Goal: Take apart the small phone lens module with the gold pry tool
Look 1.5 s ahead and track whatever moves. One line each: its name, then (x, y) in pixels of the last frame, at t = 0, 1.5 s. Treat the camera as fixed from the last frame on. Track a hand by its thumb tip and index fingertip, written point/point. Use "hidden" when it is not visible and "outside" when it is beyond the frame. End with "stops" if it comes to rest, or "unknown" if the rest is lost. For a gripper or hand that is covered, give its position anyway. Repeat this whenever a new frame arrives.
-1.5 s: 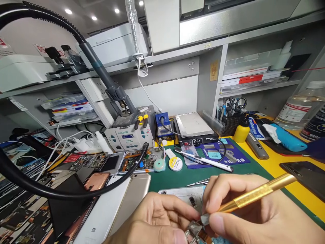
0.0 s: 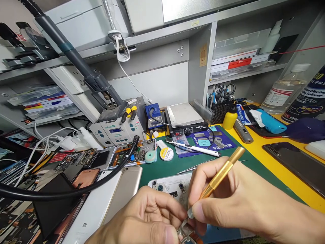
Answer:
gold pry tool: (215, 183) (221, 178)
small phone lens module: (187, 232) (185, 223)
left hand: (179, 241)/(190, 221) (177, 234)/(189, 217)

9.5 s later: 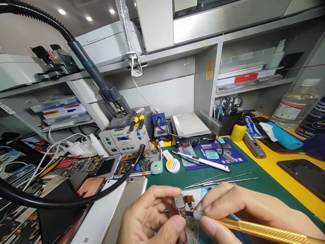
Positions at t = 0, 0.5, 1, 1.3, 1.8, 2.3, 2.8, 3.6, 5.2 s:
gold pry tool: hidden hidden hidden (269, 184) (250, 168) (223, 189) (227, 183) (229, 190) (231, 177)
small phone lens module: hidden hidden (179, 200) (180, 198) (179, 195) (192, 209) (194, 201) (190, 204) (193, 183)

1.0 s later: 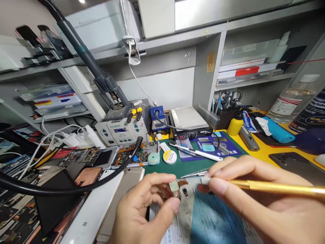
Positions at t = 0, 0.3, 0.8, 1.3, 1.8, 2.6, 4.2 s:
gold pry tool: hidden (264, 171) (247, 157) (218, 177) (222, 172) (225, 178) (227, 167)
small phone lens module: (176, 188) (176, 186) (175, 183) (188, 196) (190, 189) (187, 192) (190, 173)
left hand: (179, 198)/(176, 181) (175, 197)/(179, 180) (170, 194)/(178, 180) (181, 206)/(187, 183) (169, 187)/(175, 174) (172, 190)/(176, 187) (156, 241)/(176, 212)

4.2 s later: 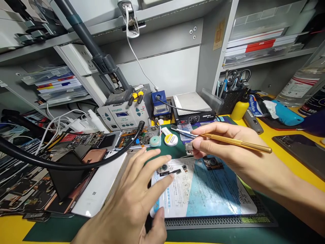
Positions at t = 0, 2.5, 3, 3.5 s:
small phone lens module: (189, 148) (194, 144) (194, 148) (191, 155)
right hand: (194, 140)/(194, 137) (198, 133)/(195, 130) (198, 134)/(195, 132) (196, 143)/(192, 138)

